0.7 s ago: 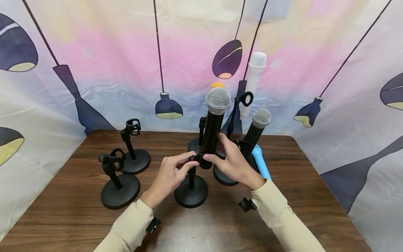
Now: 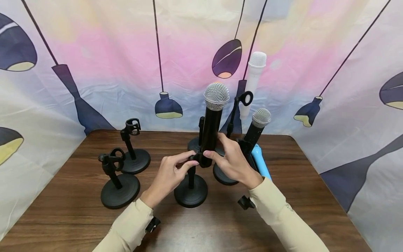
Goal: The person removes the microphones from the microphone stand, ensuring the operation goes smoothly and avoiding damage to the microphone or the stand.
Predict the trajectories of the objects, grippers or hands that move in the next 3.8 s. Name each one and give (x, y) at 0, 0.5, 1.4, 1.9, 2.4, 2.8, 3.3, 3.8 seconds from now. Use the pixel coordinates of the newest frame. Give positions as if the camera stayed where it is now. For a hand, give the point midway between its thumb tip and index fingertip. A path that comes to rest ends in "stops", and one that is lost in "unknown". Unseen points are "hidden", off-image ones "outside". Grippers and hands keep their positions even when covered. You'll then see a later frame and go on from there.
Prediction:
black microphone with silver mesh head: (212, 125) (213, 124) (216, 118) (220, 112) (224, 110) (223, 110) (229, 106) (230, 112)
right hand: (201, 144) (201, 143) (204, 140) (206, 135) (208, 130) (209, 130) (212, 128) (216, 134)

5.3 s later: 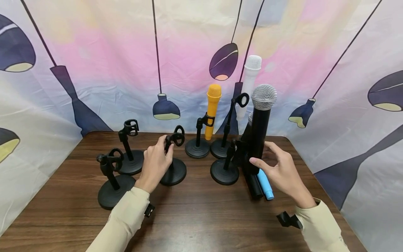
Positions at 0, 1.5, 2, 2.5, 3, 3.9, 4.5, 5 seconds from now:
black microphone with silver mesh head: (259, 130) (278, 150) (273, 164) (270, 169) stops
black microphone stand with ring clip: (169, 155) (166, 146) stops
left hand: (165, 140) (161, 130) (160, 129) (159, 128) (159, 127) (163, 151) (189, 150) (193, 127)
right hand: (249, 152) (273, 163) (272, 174) (270, 177) (269, 177) (268, 171) (249, 173) (228, 181)

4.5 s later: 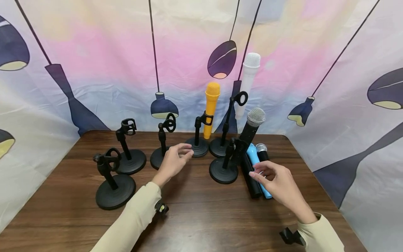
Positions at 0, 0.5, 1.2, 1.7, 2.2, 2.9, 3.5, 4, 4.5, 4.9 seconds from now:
yellow microphone: (210, 110) (210, 110) (210, 110) (208, 112) (207, 118) (207, 122) (206, 127) (204, 132) (200, 137) (199, 139)
black microphone stand with cradle clip: (197, 133) (197, 133) (197, 133) (195, 137) (194, 142) (194, 148) (191, 154) (189, 160) (185, 166) (183, 169)
left hand: (188, 149) (191, 126) (194, 121) (193, 124) (192, 129) (192, 136) (191, 143) (188, 149) (184, 156) (186, 152)
right hand: (248, 172) (226, 180) (209, 184) (201, 171) (199, 144) (201, 125) (196, 130) (194, 136) (190, 142) (189, 143)

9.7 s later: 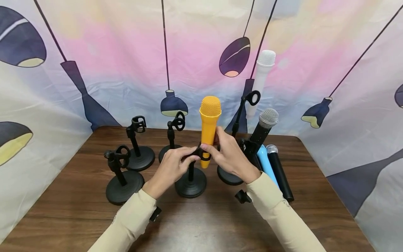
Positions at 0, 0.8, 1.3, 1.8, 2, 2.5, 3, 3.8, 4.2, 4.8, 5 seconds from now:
yellow microphone: (208, 131) (209, 127) (208, 127) (209, 125) (211, 118) (211, 118) (220, 107) (241, 106) (260, 107) (287, 112) (292, 114)
black microphone stand with cradle clip: (191, 170) (191, 170) (191, 171) (192, 170) (192, 170) (192, 171) (191, 171) (188, 171) (180, 171) (171, 172) (168, 172)
left hand: (194, 154) (194, 153) (194, 153) (194, 154) (194, 154) (194, 153) (194, 153) (188, 152) (179, 152) (169, 153) (165, 153)
right hand: (198, 141) (199, 141) (199, 142) (200, 142) (201, 138) (201, 139) (205, 130) (223, 129) (244, 130) (270, 133) (276, 135)

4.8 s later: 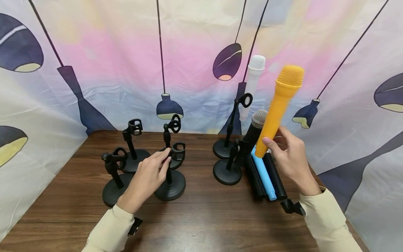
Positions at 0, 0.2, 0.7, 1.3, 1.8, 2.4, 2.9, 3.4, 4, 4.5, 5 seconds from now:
yellow microphone: (277, 112) (281, 115) (287, 128) (286, 146) (285, 160) (282, 167) (282, 169) (281, 170) stops
black microphone stand with cradle clip: (168, 173) (165, 173) (161, 174) (157, 175) stops
left hand: (165, 154) (162, 154) (157, 155) (152, 155) (150, 156) (150, 156) (151, 156) (150, 155) (150, 171) (171, 184) (185, 183)
right hand: (262, 132) (267, 135) (276, 143) (282, 156) (282, 168) (279, 175) (280, 175) (280, 175) (284, 168) (272, 155) (256, 146)

